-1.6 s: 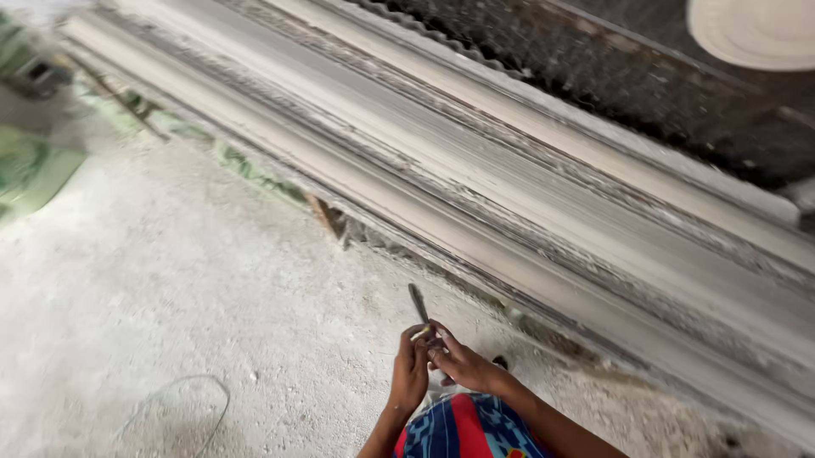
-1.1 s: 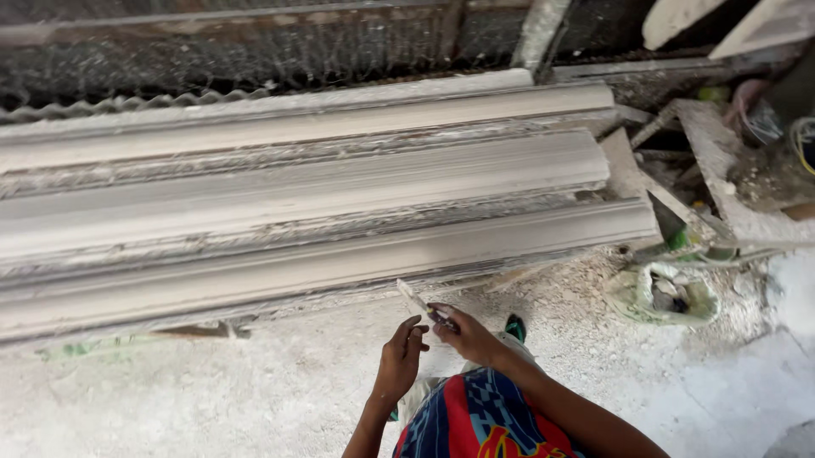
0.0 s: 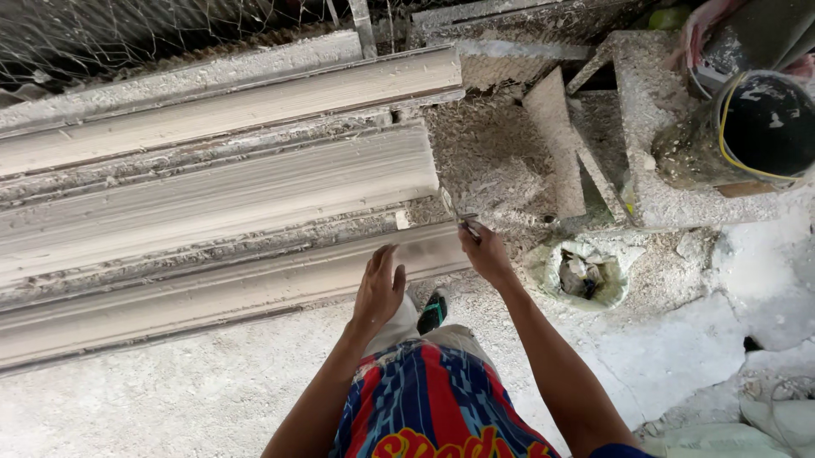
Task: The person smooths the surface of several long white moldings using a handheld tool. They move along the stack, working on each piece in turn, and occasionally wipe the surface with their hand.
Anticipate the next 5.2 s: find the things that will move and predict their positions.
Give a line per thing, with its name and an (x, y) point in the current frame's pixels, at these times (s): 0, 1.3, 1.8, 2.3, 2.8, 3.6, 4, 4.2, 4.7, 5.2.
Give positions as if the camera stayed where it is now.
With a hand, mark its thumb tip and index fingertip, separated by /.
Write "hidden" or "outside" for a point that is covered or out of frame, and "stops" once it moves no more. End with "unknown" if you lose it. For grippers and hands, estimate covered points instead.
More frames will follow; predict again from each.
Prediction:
metal putty knife with dark handle: (458, 218) (456, 204) (453, 188) (457, 168) (443, 150) (466, 157) (524, 192) (522, 204) (283, 325) (202, 351)
left hand: (401, 266)/(394, 244) (379, 221)/(359, 190) (380, 224)/(358, 195) (379, 226)/(357, 195) (377, 228)/(359, 198) (381, 232)/(360, 200) (381, 228)/(362, 195) (380, 218)/(361, 188) (294, 336)/(315, 323) (195, 341)/(217, 347)
right hand: (455, 226)/(455, 230) (464, 215)/(462, 206) (456, 195)/(458, 192) (457, 179)/(457, 183) (450, 162)/(454, 174) (460, 173)/(458, 184) (527, 208)/(520, 209) (531, 224)/(523, 221) (354, 357)/(336, 325) (264, 371)/(265, 354)

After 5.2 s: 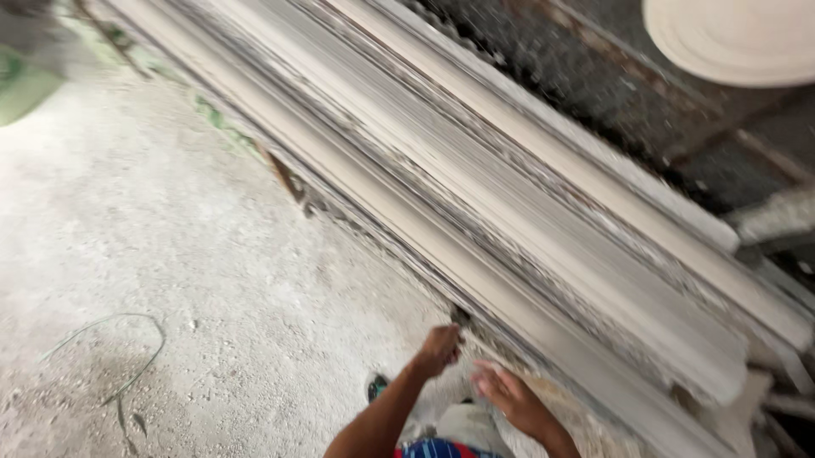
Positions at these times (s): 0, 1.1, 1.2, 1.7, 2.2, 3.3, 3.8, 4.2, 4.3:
metal putty knife with dark handle: (458, 321) (344, 316) (324, 313) (150, 250) (165, 152) outside outside outside outside
left hand: (463, 310)/(472, 330) (352, 320)/(350, 318) (332, 317)/(328, 317) (156, 253)/(171, 263) (170, 155)/(179, 165) outside outside outside outside
right hand: (482, 382)/(474, 364) (418, 319)/(414, 313) (392, 301)/(388, 296) (288, 218)/(288, 228) (209, 135)/(221, 148) (143, 9)/(151, 8) (136, 9)/(150, 9) outside outside

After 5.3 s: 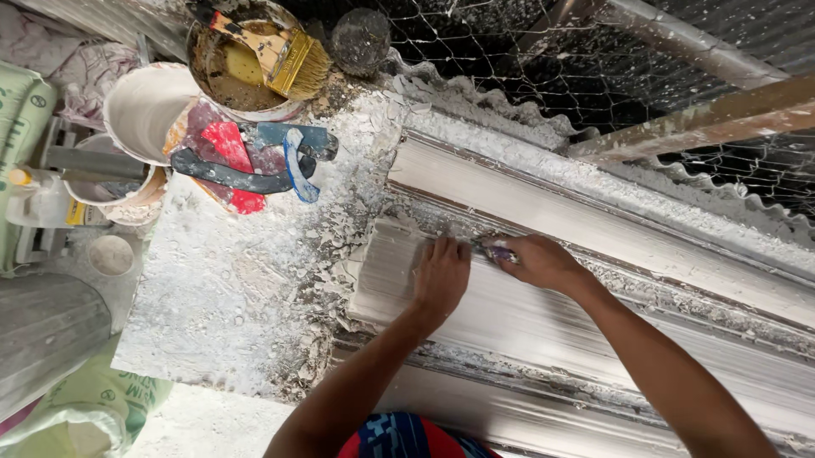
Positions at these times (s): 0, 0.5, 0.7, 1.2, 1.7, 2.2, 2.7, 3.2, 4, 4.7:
metal putty knife with dark handle: (490, 251) (466, 241) (459, 237) (462, 230) (413, 207) (426, 225) (443, 229) (470, 241) (485, 242) (493, 244)
left hand: (457, 258)/(454, 247) (432, 252)/(427, 245) (427, 244)/(423, 239) (456, 248)/(446, 239) (403, 227)/(390, 212) (412, 234)/(413, 220) (430, 232)/(423, 224) (458, 236)/(455, 232) (482, 243)/(480, 236) (492, 251)/(498, 240)
right hand: (495, 264)/(483, 246) (468, 256)/(455, 242) (456, 252)/(444, 239) (469, 266)/(475, 239) (541, 312)/(566, 294) (574, 316)/(588, 300) (573, 319)/(587, 302) (571, 318)/(588, 301) (571, 313)/(591, 297) (660, 333)/(678, 321)

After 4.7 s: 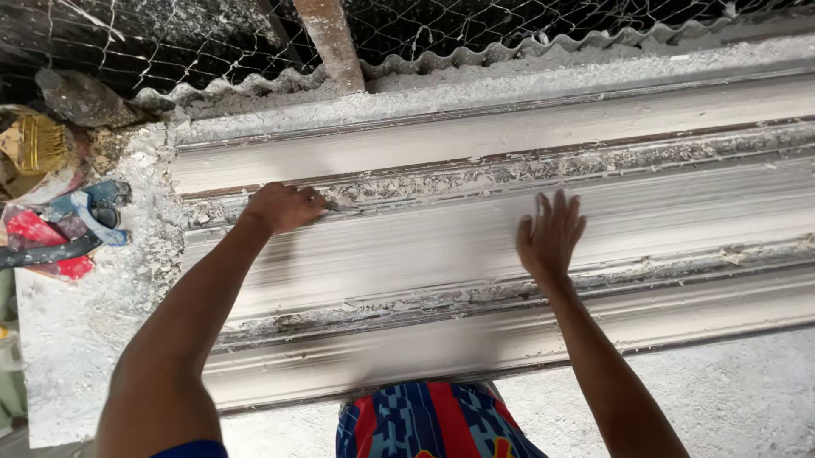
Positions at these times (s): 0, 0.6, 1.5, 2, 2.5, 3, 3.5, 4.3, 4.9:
metal putty knife with dark handle: (326, 207) (396, 197) (510, 185) (428, 199) (525, 179) (576, 171) (554, 175) (624, 168) (665, 157)
left hand: (325, 214)/(334, 202) (386, 199)/(395, 198) (489, 188)/(488, 187) (431, 203)/(436, 188) (517, 189)/(517, 182) (569, 176)/(559, 174) (556, 181)/(538, 173) (611, 175)/(612, 169) (660, 164)/(659, 158)
right hand: (520, 213)/(538, 193) (531, 214)/(546, 192) (520, 217)/(543, 195) (662, 197)/(678, 177) (668, 198)/(679, 180) (675, 189)/(688, 168) (671, 188)/(687, 167) outside outside

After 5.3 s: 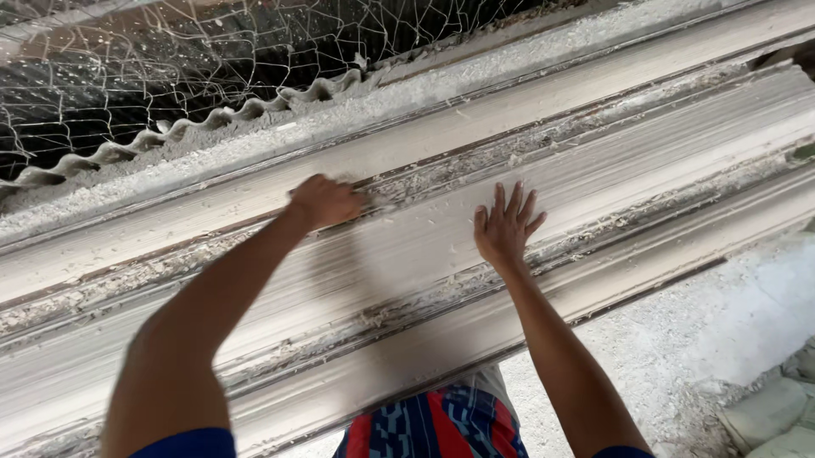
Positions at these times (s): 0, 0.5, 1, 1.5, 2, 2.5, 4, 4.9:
metal putty knife with dark handle: (363, 201) (473, 163) (509, 154) (471, 170) (584, 127) (634, 115) (723, 69) outside
left hand: (362, 211)/(360, 202) (456, 174)/(454, 173) (499, 165)/(507, 157) (467, 175)/(472, 166) (577, 135)/(574, 129) (619, 121)/(615, 118) (762, 74)/(749, 76) outside
right hand: (478, 203)/(501, 179) (505, 229)/(508, 198) (618, 164)/(641, 144) (613, 162)/(641, 140) (633, 178)/(642, 150) (768, 95)/(781, 80) (771, 102)/(791, 79) (764, 103)/(776, 85)

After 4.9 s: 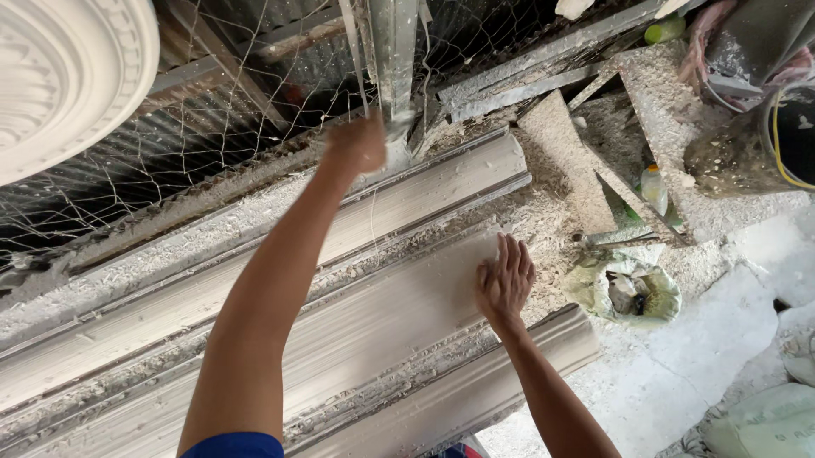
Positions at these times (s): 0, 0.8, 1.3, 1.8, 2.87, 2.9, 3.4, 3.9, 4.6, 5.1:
metal putty knife with dark handle: (369, 117) (292, 265) outside outside outside outside outside outside outside outside
left hand: (378, 150)/(369, 131) (293, 295)/(274, 264) outside outside outside outside outside outside outside outside
right hand: (486, 253)/(504, 227) (481, 245)/(501, 218) (295, 394)/(288, 375) outside outside outside outside outside outside outside

